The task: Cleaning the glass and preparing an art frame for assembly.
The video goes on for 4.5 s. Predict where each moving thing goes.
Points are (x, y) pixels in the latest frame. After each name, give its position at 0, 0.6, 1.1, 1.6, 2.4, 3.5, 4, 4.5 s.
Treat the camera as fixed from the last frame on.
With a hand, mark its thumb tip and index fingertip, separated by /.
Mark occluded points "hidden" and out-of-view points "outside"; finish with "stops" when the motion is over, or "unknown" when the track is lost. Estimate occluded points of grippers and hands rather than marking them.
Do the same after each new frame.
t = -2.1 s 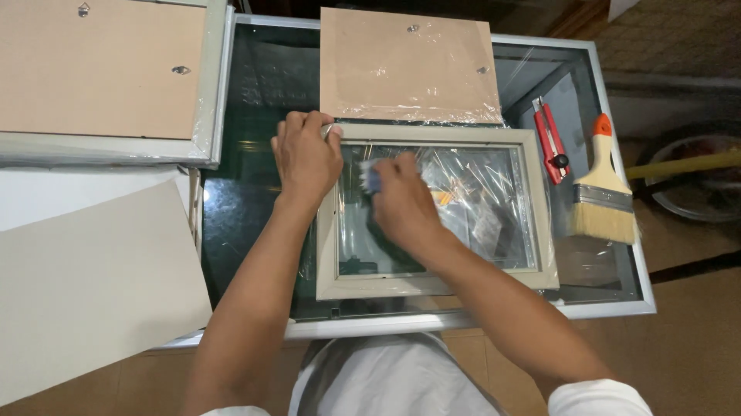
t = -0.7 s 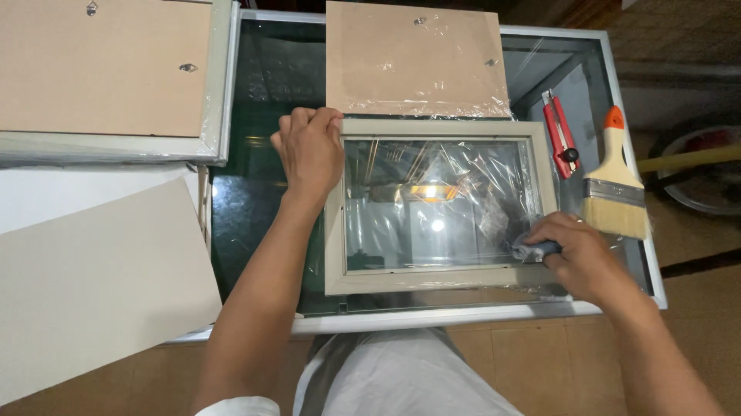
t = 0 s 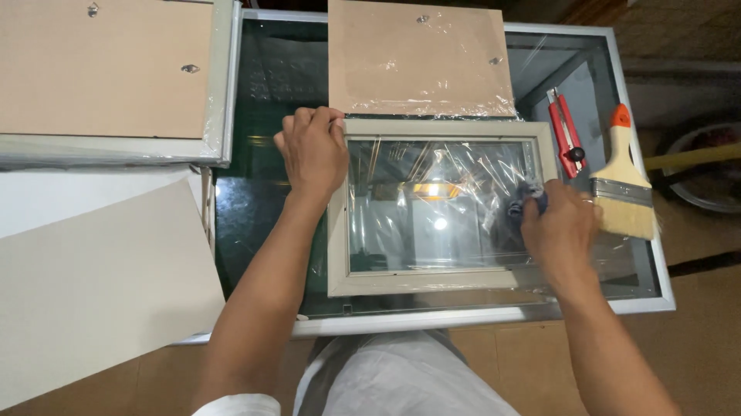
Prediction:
small blue cleaning cloth: (524, 202) (531, 175) (394, 156) (528, 214) (488, 199) (450, 170) (537, 152) (397, 159)
right hand: (530, 205)/(541, 199) (536, 179)/(548, 170) (402, 175)/(405, 153) (540, 229)/(524, 207) (493, 212)/(501, 176) (448, 180)/(442, 163) (536, 157)/(542, 142) (403, 174)/(400, 154)

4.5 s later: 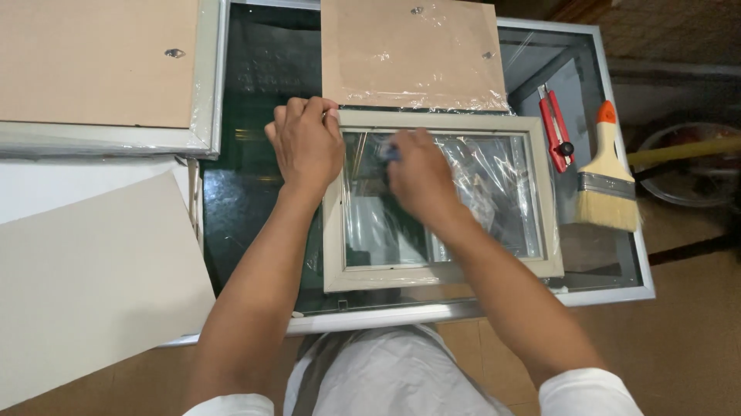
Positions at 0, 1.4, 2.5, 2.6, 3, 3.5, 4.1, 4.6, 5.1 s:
small blue cleaning cloth: (390, 153) (460, 178) (397, 198) (365, 166) (378, 239) (416, 255) (484, 203) (490, 175) (346, 135)
right hand: (396, 168)/(393, 148) (461, 190)/(455, 174) (408, 218)/(397, 201) (379, 180)/(366, 168) (399, 248)/(380, 248) (430, 262)/(412, 261) (486, 222)/(485, 191) (499, 184)/(499, 162) (357, 147)/(347, 147)

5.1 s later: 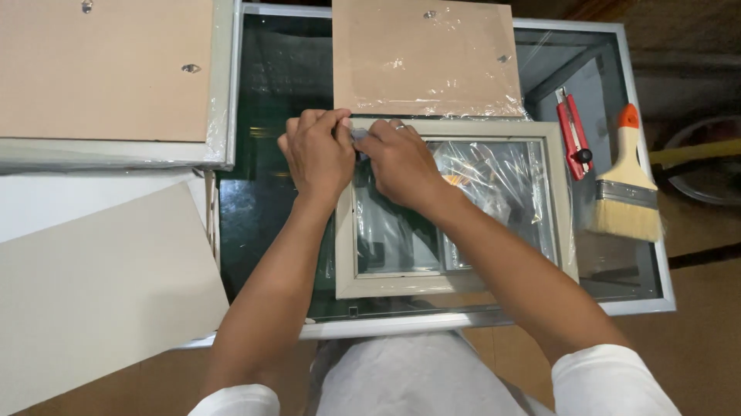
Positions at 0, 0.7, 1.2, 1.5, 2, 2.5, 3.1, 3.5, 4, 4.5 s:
small blue cleaning cloth: (360, 141) (363, 154) (538, 153) (538, 236) (368, 247) (501, 231) (527, 216) (365, 214) (419, 192) (538, 170)
right hand: (370, 153)/(361, 153) (376, 162)/(372, 159) (546, 161)/(532, 152) (563, 250)/(536, 231) (384, 254)/(368, 253) (522, 243)/(496, 238) (547, 228)/(525, 221) (380, 218)/(370, 218) (436, 195)/(419, 197) (544, 183)/(528, 179)

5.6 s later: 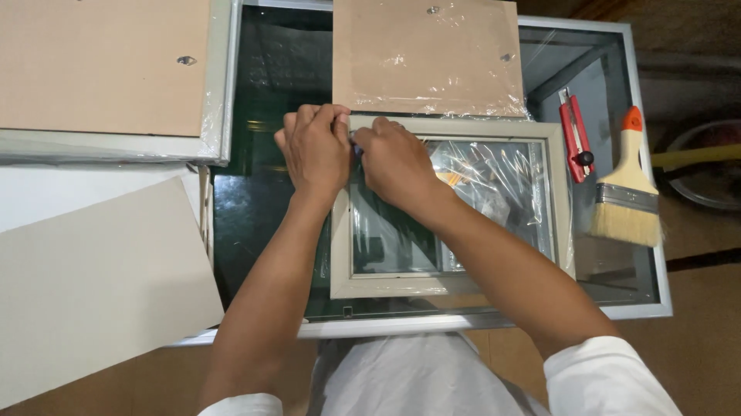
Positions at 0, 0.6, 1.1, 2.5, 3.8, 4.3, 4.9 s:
small blue cleaning cloth: (357, 143) (539, 153) (501, 258) (522, 194) (406, 160) (380, 160) (447, 164)
right hand: (371, 152)/(361, 144) (543, 162)/(534, 150) (516, 263)/(493, 256) (533, 196)/(535, 183) (413, 164)/(413, 163) (383, 179)/(376, 159) (451, 180)/(451, 157)

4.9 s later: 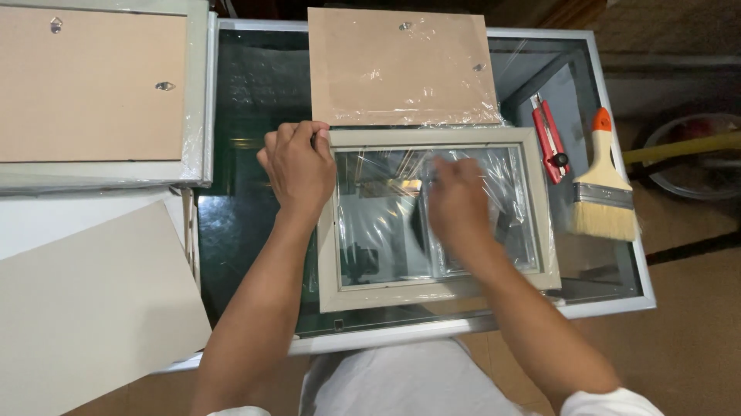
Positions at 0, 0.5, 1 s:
small blue cleaning cloth: (431, 171) (507, 191) (398, 168)
right hand: (435, 187)/(434, 164) (511, 198)/(511, 175) (404, 187)/(397, 167)

